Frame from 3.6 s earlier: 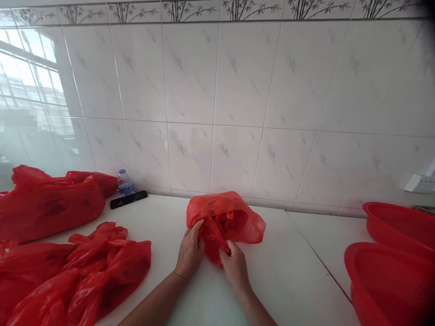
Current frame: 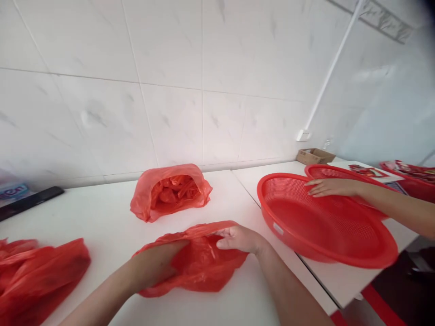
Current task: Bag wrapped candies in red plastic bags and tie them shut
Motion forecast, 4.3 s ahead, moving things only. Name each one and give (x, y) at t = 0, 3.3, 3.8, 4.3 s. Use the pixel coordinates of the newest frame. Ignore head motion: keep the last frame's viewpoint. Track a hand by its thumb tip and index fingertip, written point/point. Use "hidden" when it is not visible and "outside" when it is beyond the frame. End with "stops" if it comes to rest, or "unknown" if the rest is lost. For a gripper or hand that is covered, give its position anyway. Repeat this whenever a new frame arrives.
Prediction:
red plastic bag: (194, 260) (205, 249) stops
left hand: (176, 265)/(190, 257) (166, 262)/(178, 251) stops

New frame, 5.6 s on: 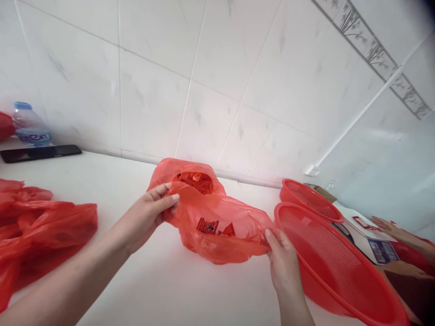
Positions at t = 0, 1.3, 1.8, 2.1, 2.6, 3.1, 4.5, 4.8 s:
red plastic bag: (219, 228) (211, 240) (205, 241) (198, 244) (195, 250) (191, 253) (188, 264) (193, 265)
left hand: (181, 197)/(179, 199) (167, 259)/(160, 217) (190, 224)/(196, 228) (191, 227)/(197, 227) (192, 228)/(198, 231) (186, 227)/(189, 237) (184, 224)/(190, 233) (192, 242)/(194, 242)
right hand: (266, 230)/(264, 229) (266, 222)/(252, 203) (235, 211)/(225, 208) (225, 216)/(221, 222) (210, 225)/(207, 231) unknown

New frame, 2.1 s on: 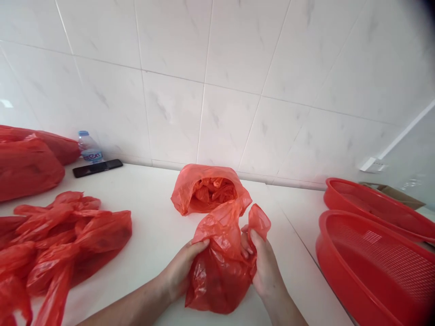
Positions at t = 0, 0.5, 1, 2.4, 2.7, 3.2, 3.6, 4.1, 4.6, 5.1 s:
red plastic bag: (221, 263) (218, 270) (214, 273) (212, 286) (216, 288) (218, 286) (221, 277) (239, 274) (210, 278) (6, 206)
left hand: (213, 240)/(221, 239) (214, 240)/(222, 243) (209, 239)/(212, 251) (206, 236)/(213, 245) (215, 258)/(218, 257) (213, 264)/(219, 259) (212, 263)/(223, 244) (231, 303)/(237, 294) (191, 279)/(209, 271) (15, 220)/(3, 199)
right hand: (251, 228)/(247, 235) (234, 239)/(231, 245) unknown

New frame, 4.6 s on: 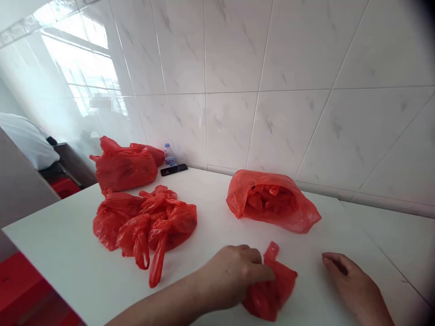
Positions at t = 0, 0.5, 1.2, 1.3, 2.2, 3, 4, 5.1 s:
red plastic bag: (271, 286) (143, 189) (149, 200) (149, 200) (149, 200) (149, 200) hidden hidden
red plastic bag: hidden hidden hidden hidden hidden (288, 238) (290, 254) (362, 252)
left hand: (251, 279)/(270, 279) (149, 197)/(144, 184) (264, 253)/(273, 233) (268, 244)/(274, 221) (264, 207)/(274, 194) (266, 208)/(268, 195) (281, 228)/(289, 220) (317, 253)/(324, 239)
right hand: (325, 258)/(323, 258) (322, 258)/(319, 258) (320, 256)/(315, 255) (315, 256)/(310, 254) unknown

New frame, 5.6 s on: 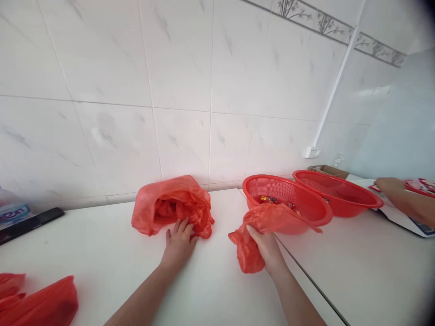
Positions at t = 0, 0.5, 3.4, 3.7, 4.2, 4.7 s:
red plastic bag: (262, 231) (203, 251) (208, 308) outside (208, 301) (204, 296)
left hand: (194, 235)/(195, 226) (206, 236)/(204, 230) outside (192, 325)/(203, 299) (178, 311)/(206, 282) (159, 272)/(153, 254)
right hand: (250, 224)/(248, 225) (221, 258)/(216, 248) (228, 260)/(227, 272) (226, 288)/(218, 280) (227, 258)/(219, 246) (230, 244)/(227, 251)

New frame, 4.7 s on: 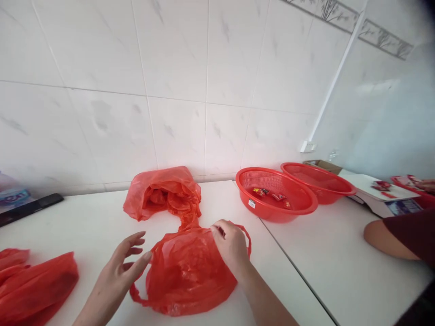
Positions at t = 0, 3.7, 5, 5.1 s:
handful of wrapped candies: (272, 196) (271, 206) (187, 268) (187, 268)
left hand: (149, 249)/(146, 235) (149, 258)/(153, 249) (147, 258)/(149, 250) (146, 256)/(147, 247)
right hand: (217, 228)/(214, 234) (271, 214)/(261, 204) (240, 296)/(262, 266) (234, 280)/(256, 253)

